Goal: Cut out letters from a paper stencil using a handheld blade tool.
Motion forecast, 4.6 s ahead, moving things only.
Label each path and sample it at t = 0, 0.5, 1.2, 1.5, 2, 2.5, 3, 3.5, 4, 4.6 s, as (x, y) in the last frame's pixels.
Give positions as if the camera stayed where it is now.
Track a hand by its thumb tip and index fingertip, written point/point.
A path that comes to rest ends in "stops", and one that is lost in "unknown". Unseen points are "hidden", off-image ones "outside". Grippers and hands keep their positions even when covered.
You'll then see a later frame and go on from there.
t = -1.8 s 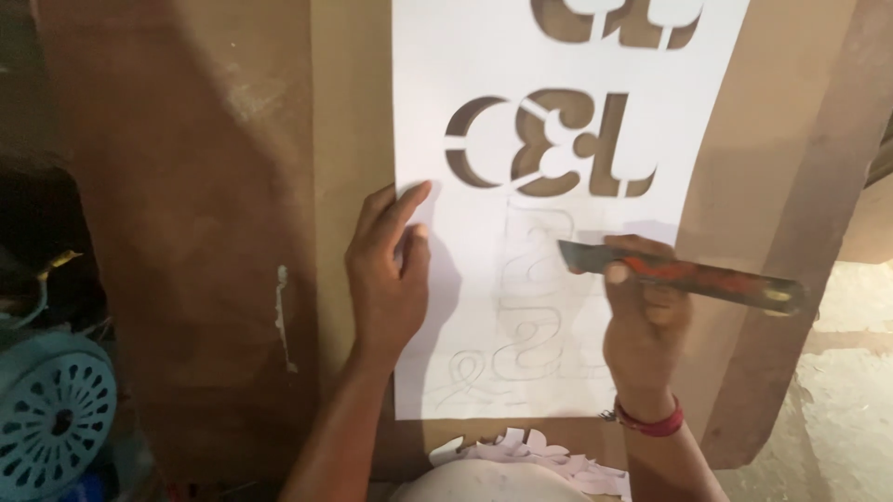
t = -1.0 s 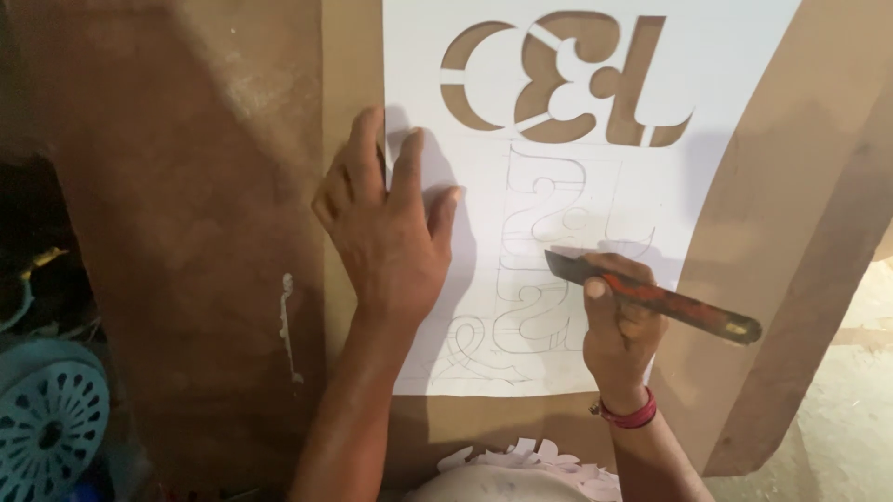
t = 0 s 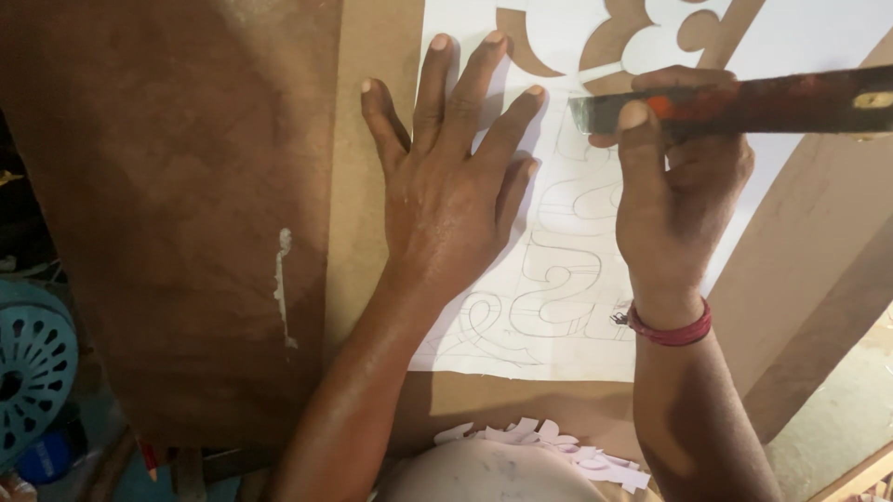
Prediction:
red and black blade tool: (733, 107) (713, 95) (676, 115) (671, 122) (663, 126) (651, 112) (646, 95) (680, 125) (690, 127) (677, 69)
left hand: (530, 164)/(533, 102) (537, 165)/(533, 97) (530, 157)/(527, 92) (527, 156)/(523, 86) (529, 161)/(519, 85) (523, 151)/(511, 71) (518, 149)/(505, 65) (513, 151)/(502, 74) (522, 154)/(506, 71) (522, 160)/(512, 92)
right hand: (631, 104)/(648, 88) (620, 102)/(624, 93) (619, 135)/(596, 125) (621, 152)/(599, 141) (615, 147)/(598, 142) (598, 135)/(597, 130) (584, 120)/(575, 107) (609, 134)/(589, 124) (619, 147)/(601, 133) (618, 98)/(604, 97)

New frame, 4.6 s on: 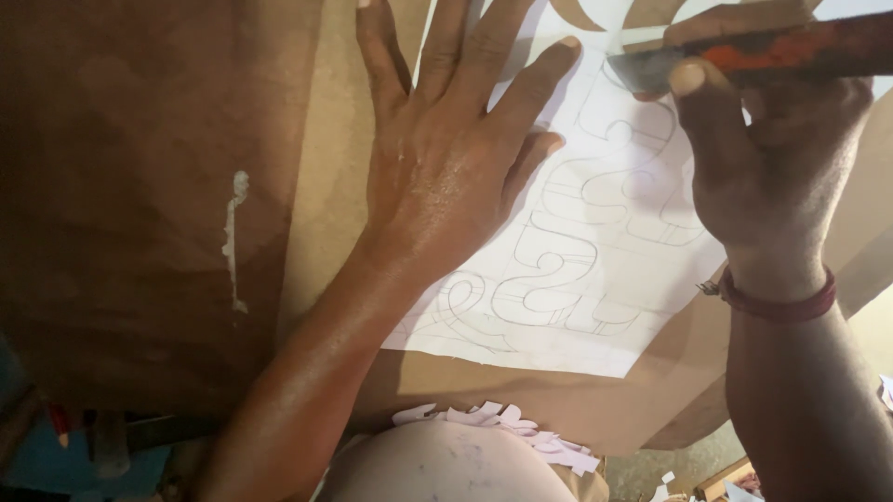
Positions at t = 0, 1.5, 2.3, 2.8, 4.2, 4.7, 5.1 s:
red and black blade tool: (767, 54) (705, 55) (739, 55) (721, 53) hidden hidden hidden
left hand: (557, 141)/(561, 57) (581, 152)/(549, 34) (570, 156)/(548, 39) (579, 161)/(545, 28) (560, 147)/(512, 22) (560, 155)/(514, 24) (551, 172)/(516, 34)
right hand: (687, 81)/(667, 78) (698, 62)/(647, 97) (680, 77)/(641, 88) (694, 92)/(650, 83) unknown

